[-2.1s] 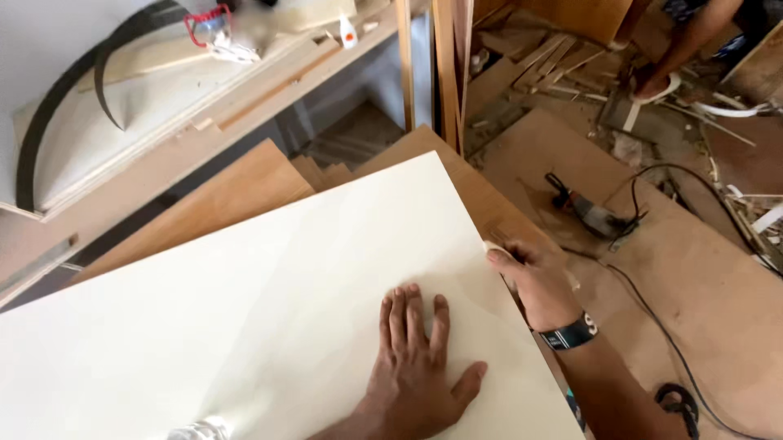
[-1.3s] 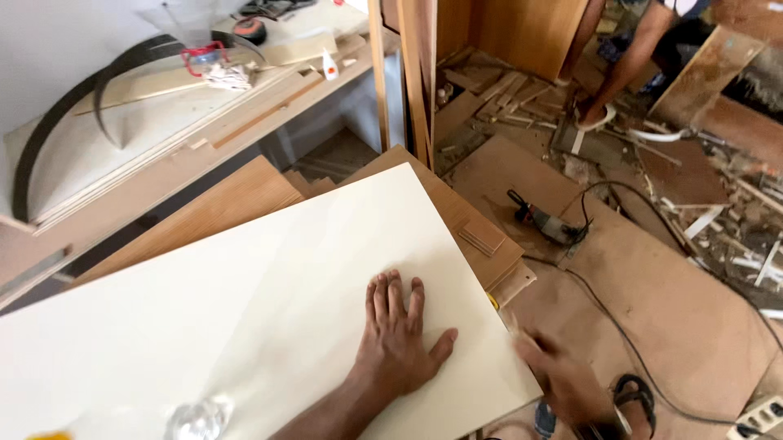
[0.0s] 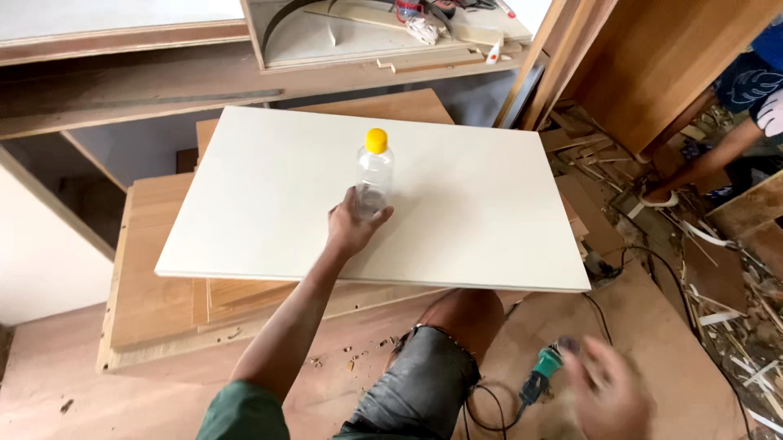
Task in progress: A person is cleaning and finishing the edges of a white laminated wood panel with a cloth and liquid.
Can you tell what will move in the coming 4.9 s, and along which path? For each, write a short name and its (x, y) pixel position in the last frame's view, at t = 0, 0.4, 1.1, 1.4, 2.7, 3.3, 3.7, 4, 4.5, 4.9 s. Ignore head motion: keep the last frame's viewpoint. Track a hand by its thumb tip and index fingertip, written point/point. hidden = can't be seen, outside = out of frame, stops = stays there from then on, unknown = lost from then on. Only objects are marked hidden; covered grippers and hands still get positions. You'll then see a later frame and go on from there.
white laminated wood panel: (377, 198) (377, 198) (377, 198) (377, 198) (409, 213) (410, 227) (378, 123) (364, 99) (361, 103) (369, 151)
clear plastic bottle with yellow cap: (374, 174) (294, 295) outside (92, 345) (98, 285) stops
stained white cloth: hidden (529, 293) (522, 288) (535, 289) (502, 296) (568, 305) (578, 155) (551, 152) (539, 149) (603, 205)
left hand: (389, 208)/(365, 197) (334, 301)/(317, 287) outside (148, 340)/(95, 351) (181, 276)/(183, 306) (136, 391)/(175, 399) (133, 180)/(137, 192) (129, 147)/(125, 198) (128, 173)/(156, 202) (144, 175)/(153, 212)
right hand: (572, 351)/(590, 341) (454, 303)/(463, 277) (484, 289)/(484, 285) (480, 287)/(487, 281) (472, 277)/(469, 254) (602, 234)/(586, 214) (554, 72)/(569, 43) (656, 43)/(657, 60) (588, 58)/(576, 78) (595, 88)/(607, 119)

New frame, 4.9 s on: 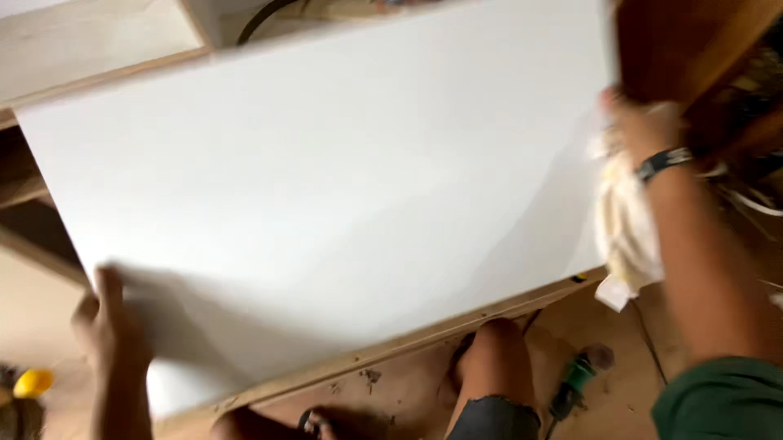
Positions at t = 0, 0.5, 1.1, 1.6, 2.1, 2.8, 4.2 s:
white laminated wood panel: (349, 196) (365, 258) (364, 264) (384, 236) stops
clear plastic bottle with yellow cap: (59, 394) (59, 394) (59, 394) (59, 394) (42, 401) outside (275, 384)
stained white cloth: (626, 226) (583, 267) (620, 279) (539, 272) (421, 421) outside (368, 431)
left hand: (100, 267)/(117, 304) (158, 300)/(168, 328) (254, 350)/(256, 327) (163, 431)/outside (95, 378)/(62, 399) outside (296, 359)/(314, 357)
right hand: (608, 89)/(625, 124) (560, 187)/(556, 197) (542, 202)/(561, 213) (529, 251)/(522, 245) (460, 363)/(460, 349) outside/(363, 436) (390, 384)/(380, 371)

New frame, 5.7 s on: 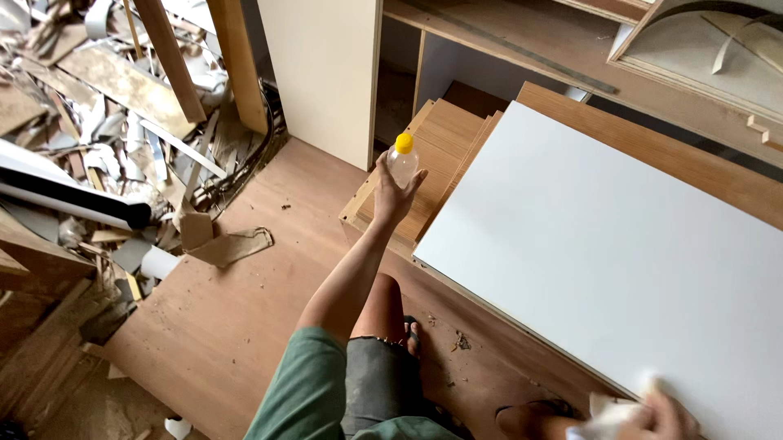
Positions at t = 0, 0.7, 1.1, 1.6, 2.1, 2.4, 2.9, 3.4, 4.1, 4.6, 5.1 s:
stained white cloth: hidden hidden (515, 339) (532, 348) (451, 286) (445, 294) (432, 285) (502, 293) (506, 310) (491, 314) (531, 311)
left hand: (425, 171)/(390, 150) (494, 206)/(465, 176) (509, 208)/(484, 159) (514, 202)/(487, 156) stops

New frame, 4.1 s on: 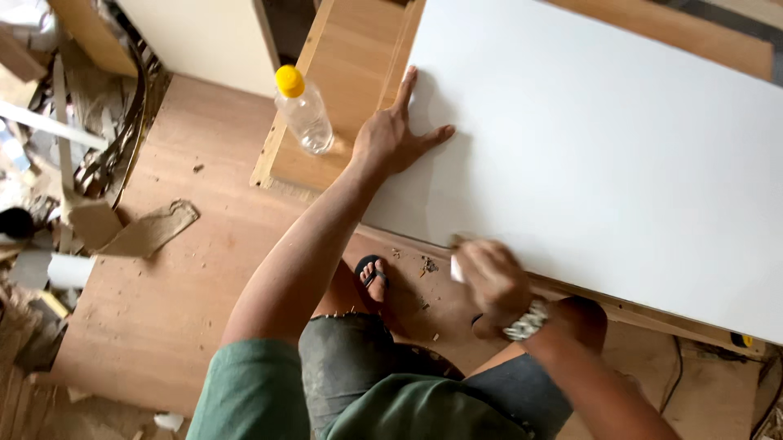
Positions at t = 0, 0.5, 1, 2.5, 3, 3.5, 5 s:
stained white cloth: (459, 263) (442, 273) (485, 258) (465, 256) (462, 283) (445, 274) (502, 285)
right hand: (454, 260)/(456, 251) (443, 259)/(443, 242) (486, 277)/(488, 263) (472, 264)/(469, 251) (460, 264)/(465, 250) (487, 275)/(490, 257) (527, 274)/(520, 268)

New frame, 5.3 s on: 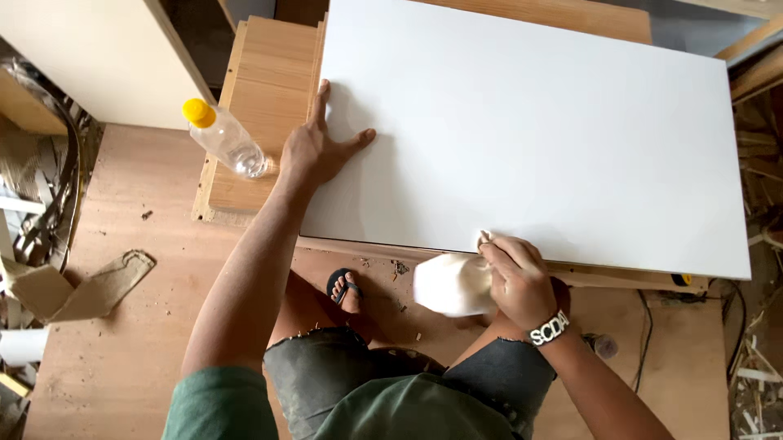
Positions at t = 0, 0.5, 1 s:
stained white cloth: (453, 282) (460, 278) (320, 260)
left hand: (368, 127)/(322, 83) (374, 134)/(323, 84) (379, 136)/(339, 104)
right hand: (486, 255)/(476, 247) (507, 250)/(497, 248) (340, 243)/(332, 232)

